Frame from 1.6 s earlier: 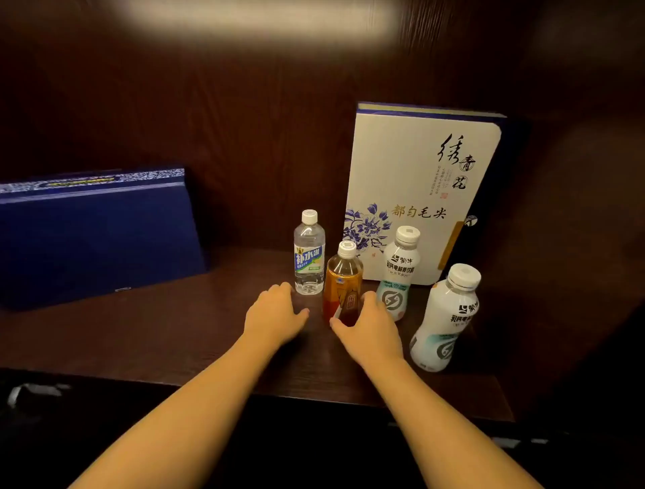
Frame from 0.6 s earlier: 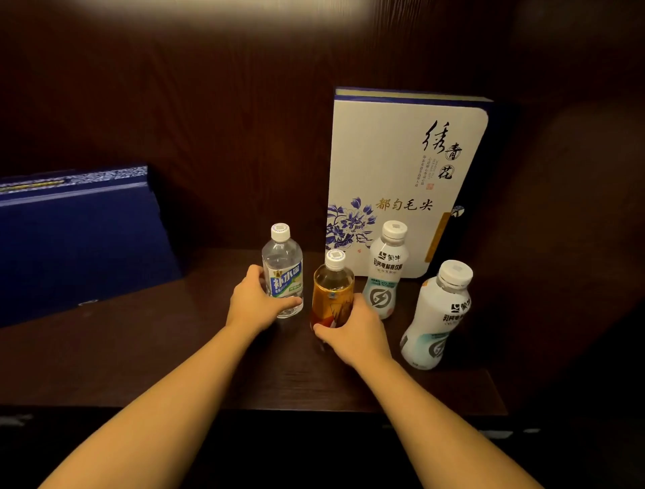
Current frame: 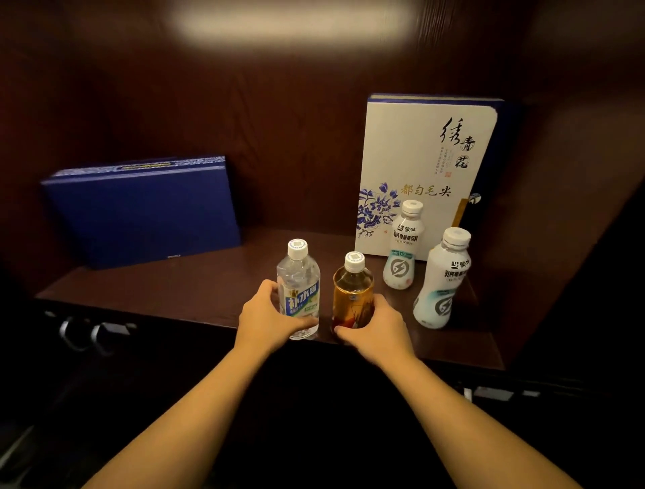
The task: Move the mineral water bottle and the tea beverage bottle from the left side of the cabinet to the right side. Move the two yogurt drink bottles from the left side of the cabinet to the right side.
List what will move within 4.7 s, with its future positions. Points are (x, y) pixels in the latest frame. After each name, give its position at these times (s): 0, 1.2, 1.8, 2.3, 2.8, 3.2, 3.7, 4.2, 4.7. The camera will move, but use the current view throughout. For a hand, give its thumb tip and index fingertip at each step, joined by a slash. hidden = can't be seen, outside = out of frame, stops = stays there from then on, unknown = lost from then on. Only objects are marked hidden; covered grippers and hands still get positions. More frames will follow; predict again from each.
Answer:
clear mineral water bottle: (298, 290) (566, 420) outside (644, 334) (620, 321) (630, 325) stops
amber tea bottle: (353, 295) outside outside outside outside outside stops
left hand: (321, 320)/(287, 297) (605, 481)/(507, 404) outside outside/(607, 332) outside/(588, 319) outside/(589, 343) (546, 370)/(532, 366) (394, 305)/(377, 300) (409, 276)/(385, 254)
right hand: (335, 328)/(360, 304) (614, 476)/outside outside outside outside outside (617, 378)/(617, 374) (456, 324)/(469, 314) (421, 305)/(447, 294)

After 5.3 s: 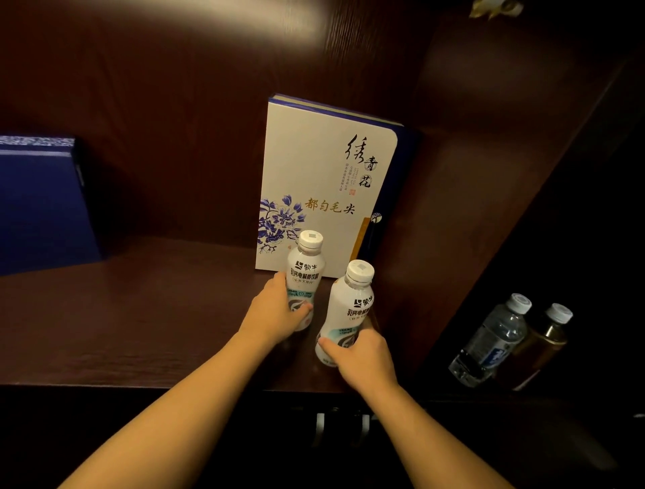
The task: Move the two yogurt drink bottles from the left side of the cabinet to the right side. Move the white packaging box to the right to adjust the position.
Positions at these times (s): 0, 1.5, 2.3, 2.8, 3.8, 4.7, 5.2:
white yogurt drink bottle: (303, 279) (642, 418) (611, 353) (584, 343) (570, 349) stops
white yogurt drink bottle: (347, 312) (602, 386) (622, 349) (590, 343) (608, 342) (600, 359) (600, 359)
left hand: (310, 306)/(294, 286) (616, 441)/(586, 405) (610, 379)/(581, 348) (591, 370)/(562, 341) (606, 388)/(584, 371) (409, 412)/(395, 406) (281, 337)/(262, 316)
right hand: (319, 339)/(344, 325) (623, 441)/(596, 392) (633, 385)/(626, 361) (602, 376)/(597, 355) (637, 390)/(636, 378) (489, 407)/(487, 401) (347, 347)/(354, 340)

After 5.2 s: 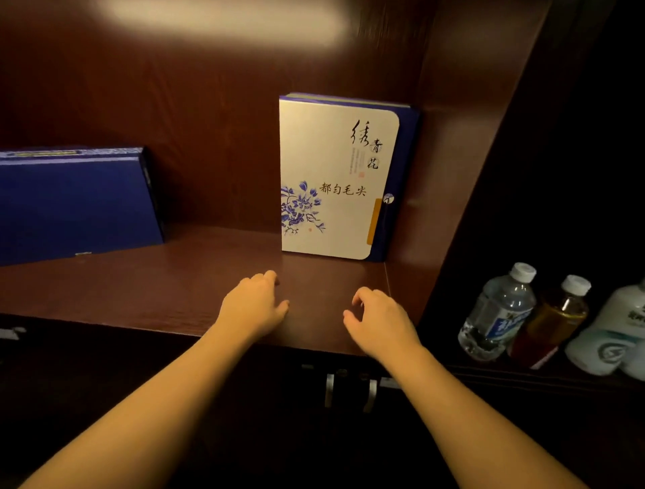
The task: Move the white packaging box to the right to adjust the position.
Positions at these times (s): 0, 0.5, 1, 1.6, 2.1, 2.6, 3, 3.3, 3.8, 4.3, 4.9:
white box with blue flowers: (343, 178) (343, 178) (343, 178) (343, 178) (325, 176) (319, 183) (316, 191) (317, 196) (318, 205) (319, 215) (324, 214)
left hand: (290, 300)/(276, 283) (294, 280)/(269, 254) (315, 261)/(277, 229) (302, 261)/(269, 234) (298, 261)/(271, 235) (291, 277)/(263, 245) (282, 292)/(252, 257) (277, 303)/(246, 265) (269, 319)/(238, 280) (258, 332)/(229, 296) (235, 350)/(225, 330)
right hand: (344, 309)/(353, 304) (350, 272)/(384, 258) (358, 263)/(389, 248) (351, 262)/(376, 250) (358, 255)/(377, 250) (351, 268)/(371, 265) (350, 282)/(369, 280) (349, 292)/(368, 290) (348, 307)/(366, 308) (346, 326)/(365, 317) (326, 347)/(340, 337)

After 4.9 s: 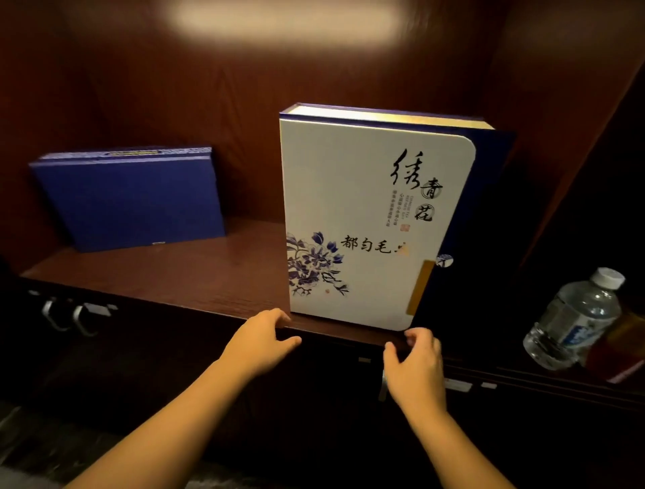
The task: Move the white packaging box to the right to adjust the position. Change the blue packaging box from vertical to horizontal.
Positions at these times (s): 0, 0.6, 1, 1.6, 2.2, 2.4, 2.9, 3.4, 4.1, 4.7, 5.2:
blue packaging box: (136, 199) (136, 199) (136, 199) (183, 209) (180, 216) (190, 222) (167, 222) (189, 233) (184, 228) stops
left hand: (301, 338)/(290, 319) (159, 290)/(153, 285) (76, 193)/(82, 188) (100, 173)/(97, 153) (104, 148)/(82, 174) (125, 142)/(109, 169) (174, 170)/(155, 178) (162, 195)/(192, 151) (125, 191)/(142, 158) (125, 188)/(158, 161) (127, 194)/(163, 165)
right hand: (389, 342)/(402, 333) (215, 282)/(220, 280) (150, 184)/(152, 179) (130, 174)/(151, 144) (118, 177)/(161, 148) (112, 180)/(174, 154) (47, 186)/(124, 179) (159, 170)/(187, 142) (134, 175)/(173, 160) (144, 196)/(185, 163) (142, 198)/(187, 167)

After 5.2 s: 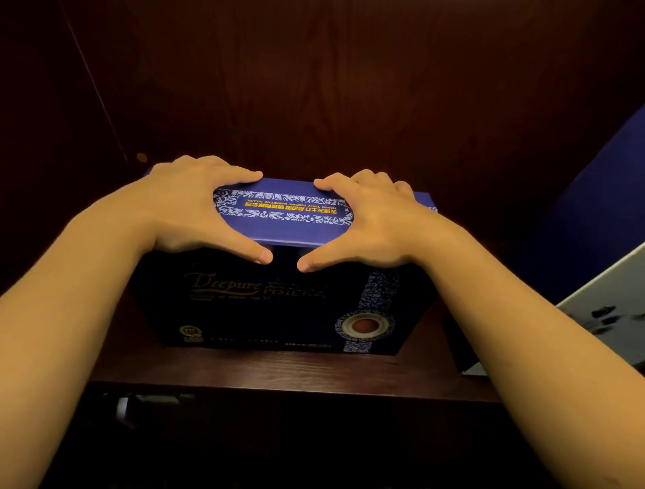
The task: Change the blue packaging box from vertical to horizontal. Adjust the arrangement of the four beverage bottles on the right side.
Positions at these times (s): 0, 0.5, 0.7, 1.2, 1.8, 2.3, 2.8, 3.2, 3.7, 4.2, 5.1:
blue packaging box: (282, 270) (279, 282) (273, 281) (260, 279) (266, 284) (266, 284) (266, 284) hidden hidden hidden hidden
left hand: (271, 256)/(265, 175) (260, 271)/(256, 182) (249, 272)/(250, 182) (226, 272)/(234, 181) (277, 294)/(276, 255) outside outside outside outside outside outside
right hand: (299, 262)/(315, 181) (290, 275)/(310, 188) (283, 278)/(303, 189) (262, 275)/(288, 187) (316, 286)/(312, 252) outside outside outside outside outside outside

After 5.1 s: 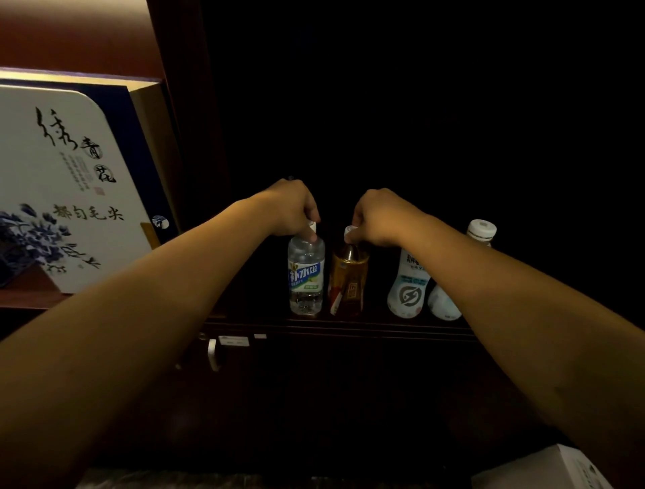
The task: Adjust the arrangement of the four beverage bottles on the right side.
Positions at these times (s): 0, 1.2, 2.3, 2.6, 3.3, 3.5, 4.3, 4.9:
clear mineral water bottle: (305, 272) (324, 245) stops
amber tea bottle: (348, 275) (371, 286) stops
white yogurt drink bottle: (410, 282) (410, 282) (427, 271) (426, 271) (426, 272) (427, 273) (416, 266) (416, 269)
white yogurt drink bottle: (450, 290) (450, 290) (475, 274) (476, 274) (477, 276) (477, 276) (467, 272) (462, 272)
left hand: (315, 237)/(315, 218) (358, 215)/(354, 193) (447, 240)/(444, 218) (445, 239)/(441, 218) (447, 237)/(440, 212) (447, 237)/(442, 211) (433, 307)/(388, 270) (420, 298)/(401, 276)
right hand: (346, 236)/(359, 229) (388, 209)/(391, 197) (476, 238)/(477, 227) (475, 240)/(480, 229) (473, 240)/(485, 231) (472, 240)/(483, 229) (459, 303)/(490, 280) (461, 315)/(469, 297)

